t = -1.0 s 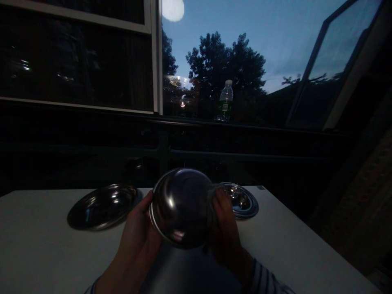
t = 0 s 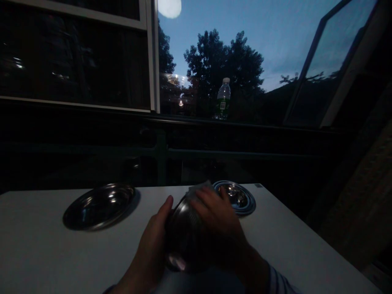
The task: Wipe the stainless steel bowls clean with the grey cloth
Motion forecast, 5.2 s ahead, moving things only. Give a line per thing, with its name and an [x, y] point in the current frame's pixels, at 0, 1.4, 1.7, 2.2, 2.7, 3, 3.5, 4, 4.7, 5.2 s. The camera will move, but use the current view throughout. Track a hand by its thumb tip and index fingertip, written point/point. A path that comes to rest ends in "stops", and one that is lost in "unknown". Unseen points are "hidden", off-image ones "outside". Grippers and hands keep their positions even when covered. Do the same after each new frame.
stainless steel bowl: [186, 233] [188, 219] [186, 200] [193, 233] [189, 205] [196, 206] [181, 207] [191, 203] [176, 207] [181, 215]
grey cloth: [199, 191] [208, 195] [180, 209] [204, 196] [175, 220] [186, 208] [215, 203] [182, 206] [228, 218] [229, 227]
left hand: [175, 200]/[180, 216] [170, 200]/[178, 201] [161, 197]/[169, 196] [180, 202]/[188, 209] [170, 198]/[177, 201] [178, 202]/[184, 210] [154, 192]/[161, 189] [171, 201]/[179, 203] [163, 187]/[169, 197] [181, 200]/[178, 221]
right hand: [199, 226]/[190, 204] [212, 208]/[207, 183] [183, 249]/[170, 226] [209, 210]/[199, 190] [169, 263]/[158, 245] [177, 260]/[168, 231] [219, 209]/[217, 185] [178, 252]/[167, 226] [231, 208]/[228, 198] [235, 217]/[231, 206]

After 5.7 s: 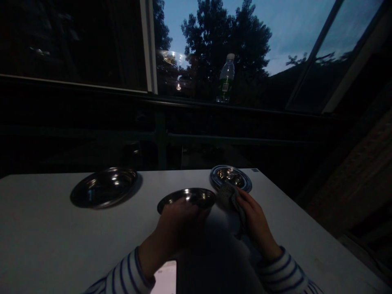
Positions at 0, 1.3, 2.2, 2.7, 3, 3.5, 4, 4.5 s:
stainless steel bowl: [187, 201] [164, 221] stops
grey cloth: [230, 204] [170, 174] [142, 188] [138, 198] [141, 192] [128, 192] [106, 185] [105, 172]
left hand: [207, 213]/[203, 218] [160, 165]/[165, 159] [132, 168]/[132, 166] [125, 169]/[134, 165] [121, 179]/[134, 169] [121, 178]/[130, 177] [85, 157]/[97, 163] [86, 151]/[96, 159]
right hand: [236, 196]/[231, 188] [167, 190]/[170, 165] [155, 172]/[154, 163] [154, 173]/[151, 171] [159, 170]/[156, 171] [146, 176]/[143, 173] [137, 150]/[141, 148] [93, 197]/[101, 183]

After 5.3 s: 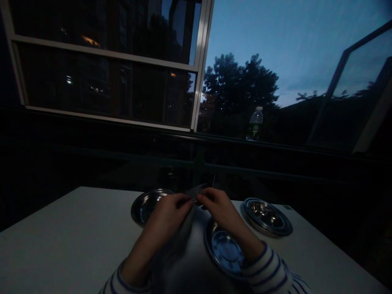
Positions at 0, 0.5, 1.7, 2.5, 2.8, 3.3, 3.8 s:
stainless steel bowl: [228, 247] [228, 247] [228, 247] [228, 247] [235, 240] [234, 231] [230, 231]
grey cloth: [184, 220] [181, 212] [201, 194] [240, 215] [227, 223] [208, 221] [202, 232]
left hand: [193, 200]/[195, 202] [158, 183]/[156, 181] [191, 190]/[193, 189] [202, 217]/[202, 223] [211, 225]/[215, 229] [209, 226]/[213, 223] [204, 223]/[208, 224]
right hand: [197, 195]/[195, 200] [220, 190]/[220, 184] [194, 224]/[186, 216] [243, 212]/[237, 203] [231, 218]/[225, 211] [208, 227]/[202, 223] [203, 234]/[198, 235]

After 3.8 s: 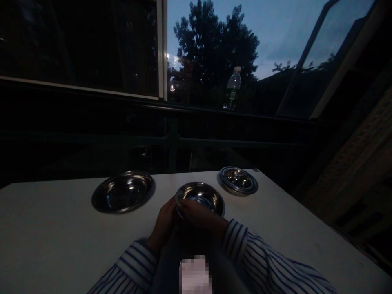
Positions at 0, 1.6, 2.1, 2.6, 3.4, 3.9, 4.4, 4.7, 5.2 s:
stainless steel bowl: [200, 203] [201, 211] [202, 209] [204, 213] [209, 215] [203, 214] [202, 215] [206, 217] [203, 214]
grey cloth: [179, 206] hidden [179, 230] [199, 230] [204, 198] [209, 211] [216, 226] [202, 194] [211, 205]

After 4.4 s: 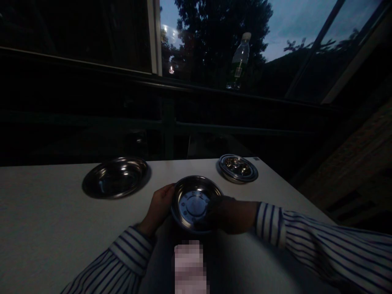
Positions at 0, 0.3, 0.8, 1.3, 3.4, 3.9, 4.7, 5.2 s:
stainless steel bowl: [197, 204] [200, 207] [199, 205] [199, 202] [196, 196] stops
grey cloth: [212, 212] [199, 181] [208, 192] [178, 195] [176, 209] [171, 189] [236, 193] [251, 233]
left hand: [178, 187]/[183, 186] [181, 188]/[185, 186] [177, 187]/[182, 186] [175, 188]/[180, 185] [171, 190]/[176, 188] [166, 183]/[177, 189] [171, 185]/[174, 197] [175, 192]/[177, 195]
right hand: [213, 226]/[208, 224] [199, 194]/[199, 197] [208, 199]/[207, 199] [179, 195]/[175, 194] [177, 221]/[170, 219] [174, 189]/[173, 189] [234, 181]/[228, 173] [252, 214]/[242, 211]

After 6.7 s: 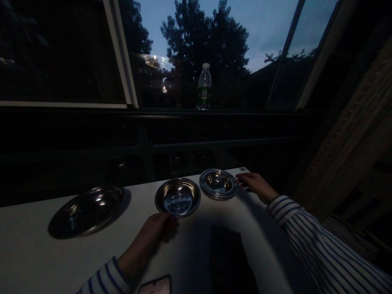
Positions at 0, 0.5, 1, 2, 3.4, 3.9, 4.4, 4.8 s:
stainless steel bowl: [178, 198] [178, 198] [178, 198] [178, 198] [180, 207] [182, 205] [209, 191] [218, 192]
stack of steel bowls: [219, 184] [218, 184] [217, 184] [183, 180] [180, 196] [182, 195] [209, 182] [217, 184]

